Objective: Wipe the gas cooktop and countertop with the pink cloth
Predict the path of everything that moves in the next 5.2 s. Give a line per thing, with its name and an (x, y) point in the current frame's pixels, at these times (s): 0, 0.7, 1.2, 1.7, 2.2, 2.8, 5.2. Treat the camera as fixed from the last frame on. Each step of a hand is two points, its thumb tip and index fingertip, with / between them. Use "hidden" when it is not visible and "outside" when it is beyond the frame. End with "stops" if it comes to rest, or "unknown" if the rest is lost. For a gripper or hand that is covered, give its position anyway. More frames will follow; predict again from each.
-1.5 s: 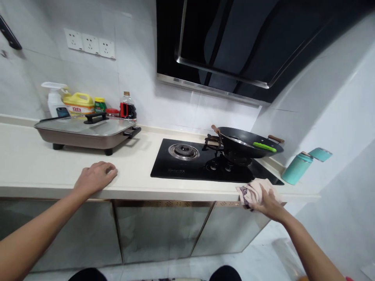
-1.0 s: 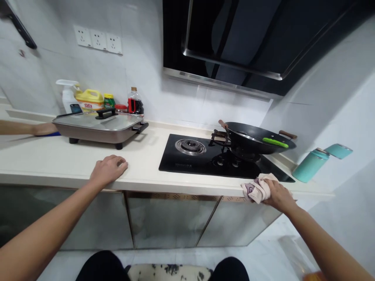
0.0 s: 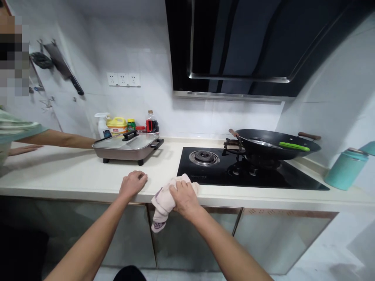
pink cloth: (166, 200) (276, 207) (226, 204) (180, 206) (193, 197) (202, 199) (103, 201)
left hand: (145, 176)/(145, 179) (145, 178)/(146, 180) (146, 176)/(146, 179) (193, 210)/(192, 186) (197, 210)/(202, 193) (203, 214)/(204, 192) (104, 206)/(101, 189)
right hand: (172, 207)/(170, 188) (282, 210)/(273, 194) (235, 208)/(226, 191) (182, 209)/(177, 191) (229, 184)/(227, 181) (232, 186)/(230, 186) (231, 188)/(231, 186)

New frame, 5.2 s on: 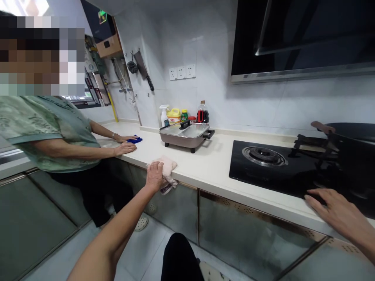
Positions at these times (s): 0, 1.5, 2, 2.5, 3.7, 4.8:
pink cloth: (166, 173) (205, 224) (220, 201) (256, 222) (291, 235) hidden
left hand: (166, 177)/(165, 164) (200, 212)/(201, 199) (231, 216)/(220, 199) (255, 226)/(264, 220) (304, 246)/(321, 240) unknown

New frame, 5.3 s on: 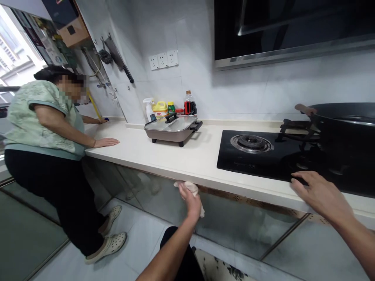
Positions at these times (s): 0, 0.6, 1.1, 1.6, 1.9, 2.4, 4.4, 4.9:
pink cloth: (190, 194) (242, 227) (265, 218) (243, 198) (302, 214) (330, 219) (307, 221) (221, 198)
left hand: (193, 195)/(182, 182) (241, 215)/(232, 199) (243, 177)/(245, 173) (237, 165)/(237, 160) (240, 165)/(238, 159) (240, 164)/(237, 158) (251, 183)/(249, 168) (254, 185)/(252, 170)
right hand: (295, 180)/(292, 177) (277, 220)/(272, 212) (259, 225)/(258, 213) (241, 200)/(236, 193) (303, 221)/(305, 207) (343, 221)/(358, 218) (314, 209)/(332, 220) (220, 188)/(231, 190)

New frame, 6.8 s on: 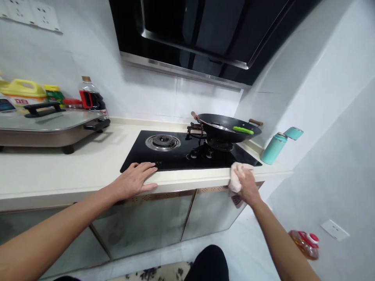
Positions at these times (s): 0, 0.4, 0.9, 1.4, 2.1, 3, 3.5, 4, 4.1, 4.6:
pink cloth: (237, 180) (245, 179) (163, 186) (211, 181) (160, 189) (156, 187) (190, 183) (256, 178) (262, 177) (227, 180)
left hand: (156, 185)/(158, 171) (157, 184)/(158, 171) (153, 177)/(157, 169) (157, 180)/(159, 170) (154, 198)/(158, 173) (139, 199)/(153, 176) (124, 178)/(128, 171) (125, 175)/(126, 170) (126, 175)/(127, 170) (129, 176)/(129, 168)
right hand: (234, 186)/(234, 170) (240, 186)/(239, 170) (155, 194)/(148, 182) (206, 190)/(206, 178) (150, 211)/(145, 185) (137, 197)/(142, 182) (190, 187)/(188, 181) (256, 181)/(260, 171) (259, 182)/(263, 171) (222, 187)/(224, 176)

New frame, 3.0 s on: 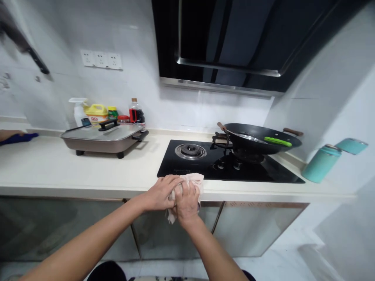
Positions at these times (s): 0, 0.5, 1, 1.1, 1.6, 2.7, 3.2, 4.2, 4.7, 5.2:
pink cloth: (186, 192) (218, 193) (298, 197) (307, 197) (260, 194) (184, 195) (202, 195) (98, 199) (147, 198) (51, 200)
left hand: (173, 201)/(185, 181) (161, 180)/(163, 174) (162, 178)/(162, 173) (163, 178)/(163, 174) (166, 179)/(164, 172) (185, 209)/(189, 189) (207, 198)/(209, 190) (110, 204)/(106, 188) (154, 210)/(152, 190) (66, 203)/(63, 184)
right hand: (170, 199)/(175, 186) (219, 197)/(217, 190) (299, 201)/(303, 188) (303, 203)/(308, 189) (254, 202)/(257, 189) (208, 203)/(202, 180) (218, 198)/(210, 181) stops

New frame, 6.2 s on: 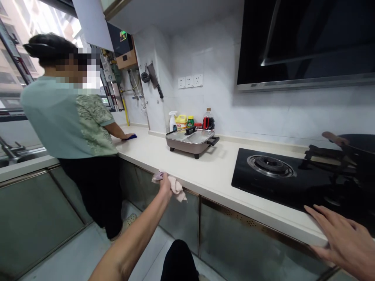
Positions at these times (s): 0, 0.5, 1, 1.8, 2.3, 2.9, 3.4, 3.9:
pink cloth: (172, 186) (215, 207) (201, 192) (214, 176) (221, 176) (174, 166) (223, 186) (231, 187)
left hand: (166, 172)/(169, 172) (204, 183)/(213, 192) (208, 168)/(202, 171) (222, 181)/(217, 172) (226, 179)/(223, 176) (178, 160)/(173, 159) (226, 184)/(223, 182) (238, 177)/(233, 176)
right hand: (314, 237)/(305, 211) (311, 236)/(299, 206) (309, 237)/(299, 205) (310, 238)/(298, 204) (311, 237)/(298, 206) (310, 236)/(300, 207) (315, 239)/(301, 208) (300, 236)/(302, 214)

